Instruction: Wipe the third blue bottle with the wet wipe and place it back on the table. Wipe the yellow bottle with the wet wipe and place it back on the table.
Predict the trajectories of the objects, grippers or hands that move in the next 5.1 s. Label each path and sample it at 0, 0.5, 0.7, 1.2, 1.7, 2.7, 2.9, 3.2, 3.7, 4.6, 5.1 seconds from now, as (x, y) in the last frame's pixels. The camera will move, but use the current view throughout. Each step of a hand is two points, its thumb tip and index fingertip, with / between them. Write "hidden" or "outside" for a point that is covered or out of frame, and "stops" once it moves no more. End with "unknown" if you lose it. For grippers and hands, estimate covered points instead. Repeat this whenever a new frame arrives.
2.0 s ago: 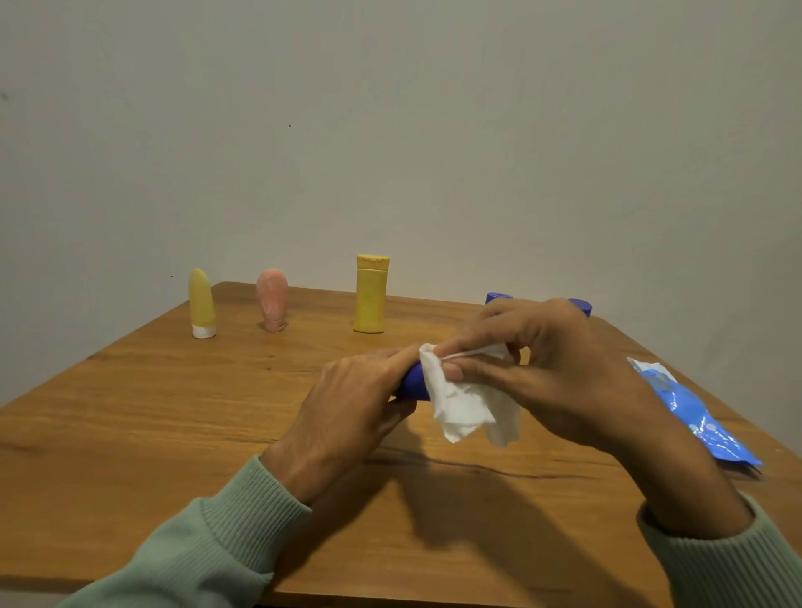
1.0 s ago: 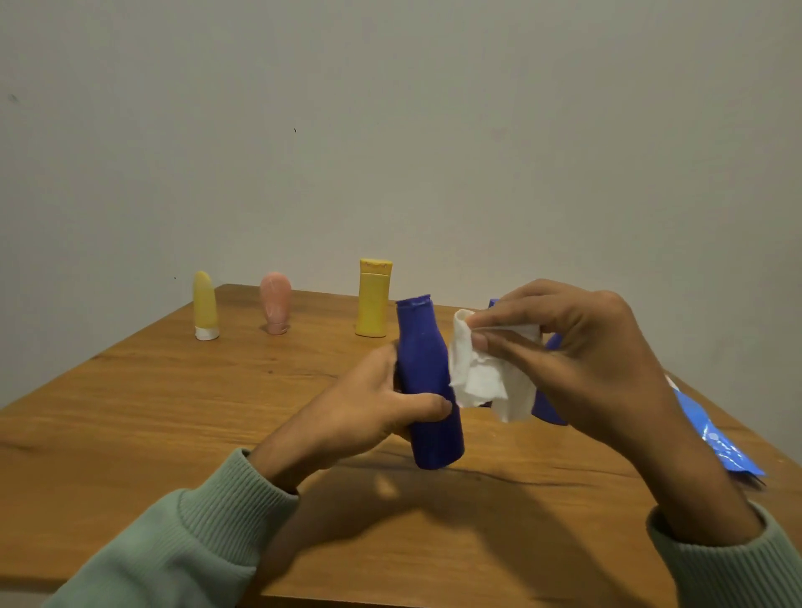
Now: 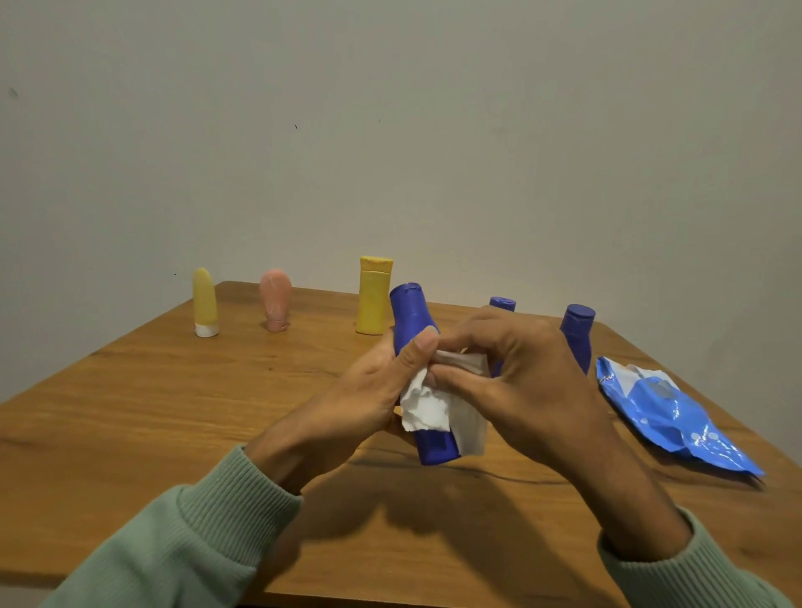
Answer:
small blue bottle: (421, 364) (418, 360) (425, 357) (435, 346) (434, 344) (425, 327) stops
white wet wipe: (444, 401) (469, 429) (483, 429) (489, 430) (479, 423) (462, 429) (415, 422) (353, 380) (342, 350) (330, 349) (353, 359)
flat yellow bottle: (373, 295) (373, 295) (373, 295) (373, 295) (373, 295) (373, 295) (373, 295) (373, 295) (373, 295) (358, 286) (336, 278)
left hand: (433, 333)/(456, 333) (425, 332)/(428, 334) (433, 355)/(435, 329) (436, 359)/(446, 335) (432, 362)/(444, 337) (397, 344)/(406, 325) (372, 336)/(377, 320) (351, 331)/(351, 311) (353, 332)/(351, 303) (360, 324)/(357, 303) (354, 311)/(347, 295)
right hand: (425, 367)/(420, 344) (441, 397)/(430, 383) (457, 398)/(449, 383) (471, 398)/(462, 384) (465, 392)/(457, 378) (446, 397)/(440, 384) (400, 391)/(395, 378) (352, 351)/(346, 338) (358, 325)/(353, 321) (346, 322)/(342, 317) (357, 325)/(355, 314)

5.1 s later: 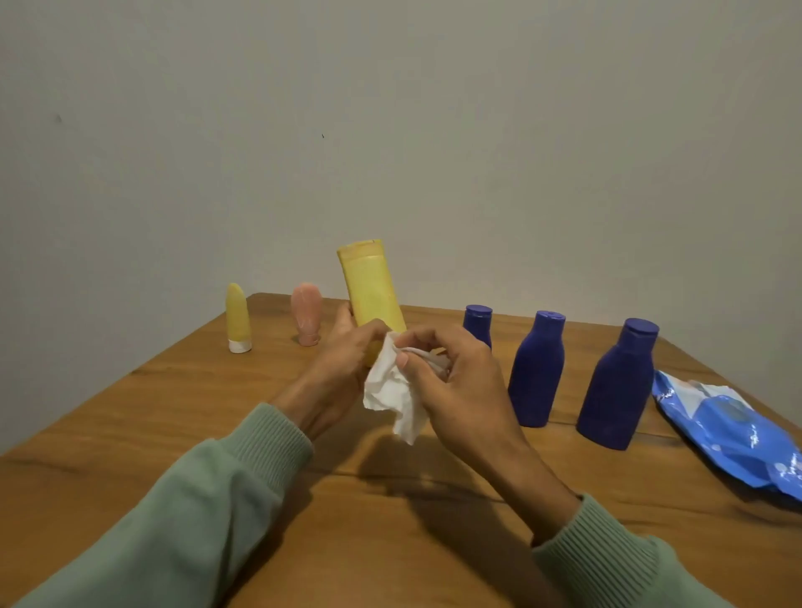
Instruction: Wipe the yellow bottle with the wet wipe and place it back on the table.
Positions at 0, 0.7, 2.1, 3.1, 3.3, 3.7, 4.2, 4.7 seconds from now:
white wet wipe: (395, 386) (447, 427) (458, 416) (516, 364) (496, 374) (483, 395) (511, 375) (511, 385)
flat yellow bottle: (373, 297) (422, 348) (485, 388) (488, 408) (482, 407) (474, 392) stops
left hand: (391, 331)/(383, 313) (405, 327)/(452, 346) (425, 348)/(510, 387) (461, 369)/(522, 425) (456, 366)/(515, 428) (425, 340)/(513, 402) (428, 347)/(521, 405) (435, 356)/(511, 403)
right hand: (398, 349)/(396, 338) (439, 405)/(428, 378) (457, 433)/(440, 390) (523, 357)/(515, 318) (503, 370)/(491, 329) (493, 391)/(473, 354) (516, 358)/(505, 326) (508, 359)/(506, 323)

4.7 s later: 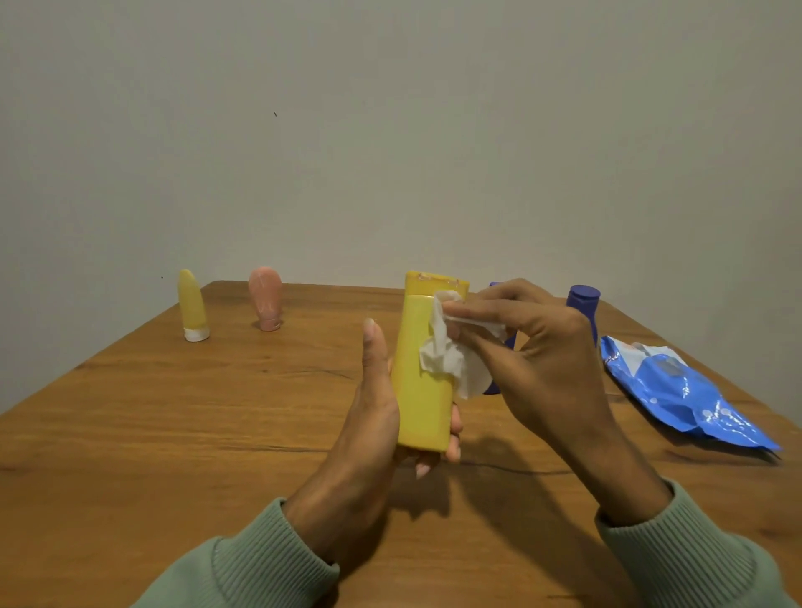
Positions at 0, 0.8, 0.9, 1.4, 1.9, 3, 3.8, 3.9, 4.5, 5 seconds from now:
white wet wipe: (456, 349) (457, 343) (448, 355) (454, 353) (466, 331) (483, 324) (455, 353) (431, 378) (439, 369) (434, 405)
flat yellow bottle: (427, 362) (433, 365) (424, 357) (433, 362) (448, 378) (439, 364) (431, 356) (420, 351) (434, 354) (414, 345)
left hand: (381, 325)/(461, 368) (386, 332)/(479, 371) (379, 326)/(472, 359) (389, 327)/(478, 374) (426, 345)/(479, 396) (398, 329)/(487, 382) (385, 329)/(473, 368) (377, 323)/(466, 362) (393, 330)/(465, 361) (385, 329)/(454, 356)
right hand: (452, 325)/(450, 290) (453, 318)/(461, 287) (441, 335)/(441, 303) (447, 327)/(446, 300) (465, 311)/(468, 280) (480, 296)/(487, 273) (448, 328)/(450, 304) (427, 360)/(421, 340) (429, 342)/(426, 314) (417, 387)/(405, 366)

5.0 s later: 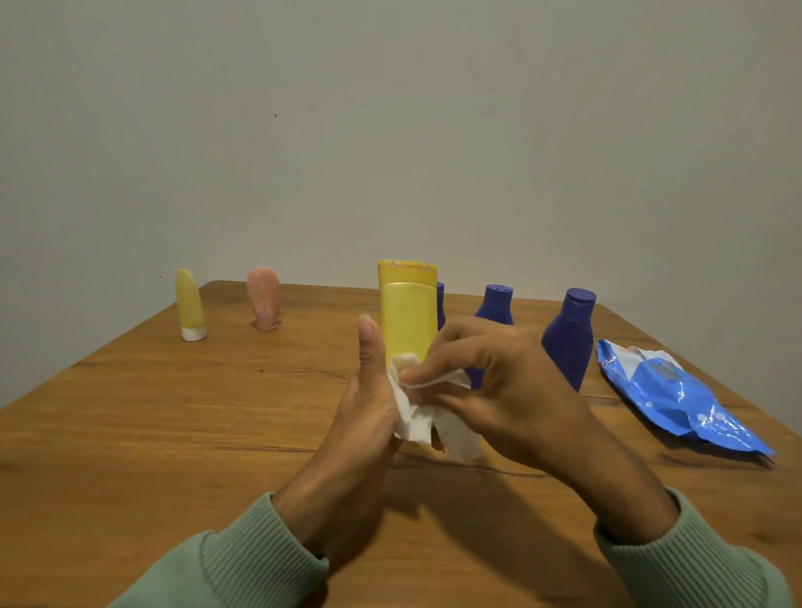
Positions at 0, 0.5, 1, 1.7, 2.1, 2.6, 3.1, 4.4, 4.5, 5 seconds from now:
white wet wipe: (429, 407) (444, 364) (462, 328) (423, 388) (418, 384) (431, 385) (430, 387) (453, 358) (451, 353) (433, 379)
flat yellow bottle: (410, 347) (437, 358) (446, 373) (431, 353) (411, 340) (403, 341) (405, 343) (449, 380) (446, 377) (421, 349)
left hand: (381, 331)/(450, 358) (410, 345)/(471, 371) (444, 379)/(472, 372) (389, 343)/(468, 359) (364, 309)/(458, 349) (362, 314)/(442, 338) (359, 319)/(444, 345) (415, 350)/(480, 403) (412, 356)/(480, 398) (375, 315)/(456, 356)
right hand: (412, 389)/(401, 368) (434, 338)/(431, 307) (466, 316)/(461, 279) (410, 375)/(395, 348) (413, 376)/(398, 344) (422, 365)/(412, 340) (416, 361)/(408, 337) (442, 332)/(442, 302) (443, 328)/(443, 298) (422, 353)/(416, 324)

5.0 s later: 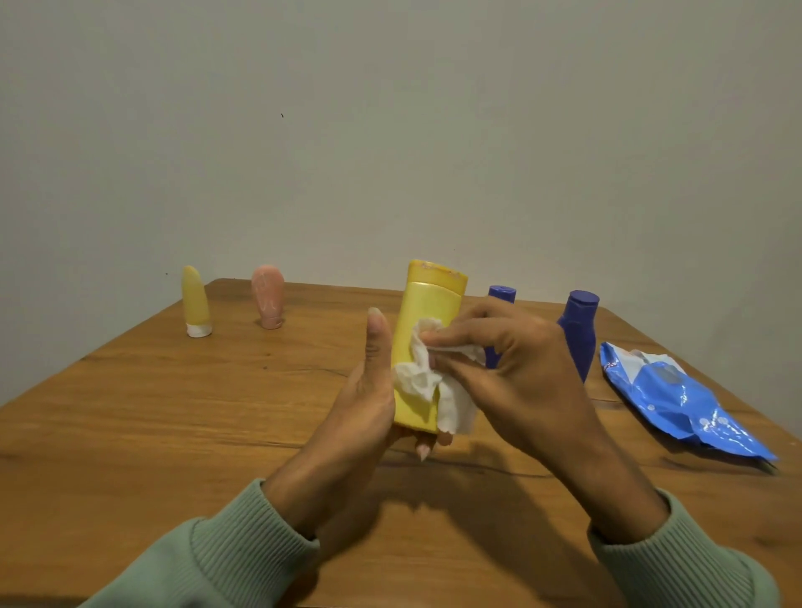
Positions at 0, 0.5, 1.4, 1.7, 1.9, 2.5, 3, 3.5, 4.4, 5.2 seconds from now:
white wet wipe: (436, 376) (411, 397) (461, 355) (462, 345) (421, 387) (448, 363) (409, 382) (385, 391) (394, 396) (392, 410)
flat yellow bottle: (425, 347) (394, 339) (438, 371) (440, 371) (421, 349) (382, 348) (370, 357) stops
left hand: (379, 312)/(459, 354) (361, 310)/(415, 339) (414, 339)/(466, 369) (419, 336)/(473, 387) (390, 319)/(451, 367) (389, 327)/(405, 341) (405, 340)/(417, 339) (406, 345)/(425, 350) (410, 358)/(412, 358) (399, 337)/(416, 350)
right hand: (425, 351)/(420, 322) (405, 393)/(392, 370) (457, 327)/(457, 300) (459, 322)/(458, 299) (410, 381)/(397, 357) (442, 345)/(434, 318) (406, 375)/(399, 344) (382, 391)/(386, 369) (393, 404)/(386, 382) (393, 413)/(385, 382)

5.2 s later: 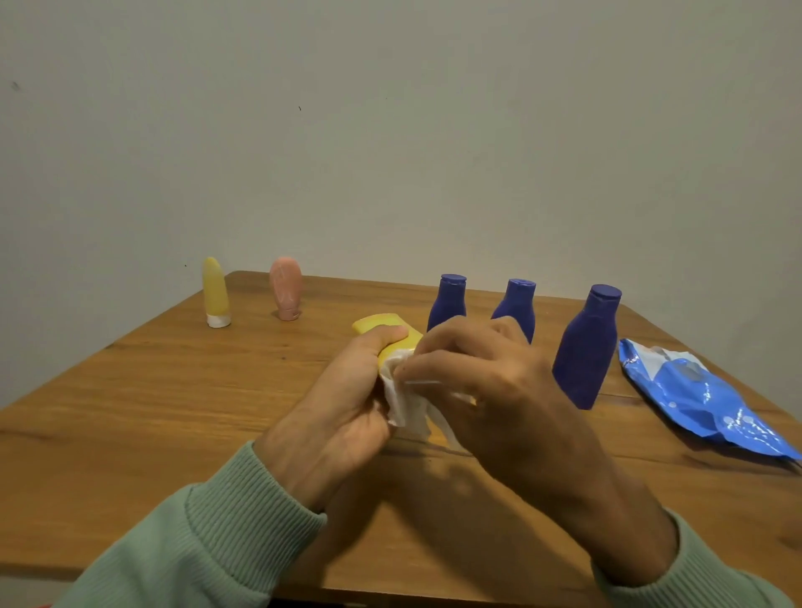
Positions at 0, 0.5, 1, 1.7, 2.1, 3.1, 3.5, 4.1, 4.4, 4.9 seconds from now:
white wet wipe: (412, 399) (433, 375) (448, 381) (420, 404) (426, 399) (468, 382) (491, 332) (450, 387) (466, 405) (435, 424)
flat yellow bottle: (391, 343) (384, 345) (396, 348) (400, 342) (399, 349) (417, 326) (441, 334) (420, 329) (412, 331) (419, 336)
left hand: (418, 327)/(434, 340) (415, 327)/(427, 332) (423, 330)/(431, 335) (438, 351)/(449, 358) (432, 348)/(442, 352) (420, 298)/(457, 317) (438, 304)/(476, 328) (410, 289)/(459, 325) (384, 302)/(449, 311) (381, 301)/(457, 322)
right hand: (413, 401)/(405, 370) (426, 368)/(424, 344) (438, 370)/(430, 344) (417, 430)/(405, 392) (427, 416)/(416, 387) (452, 349)/(442, 320) (485, 307)/(484, 276) (438, 364)/(425, 336) (450, 385)/(431, 360) (418, 406)/(399, 387)

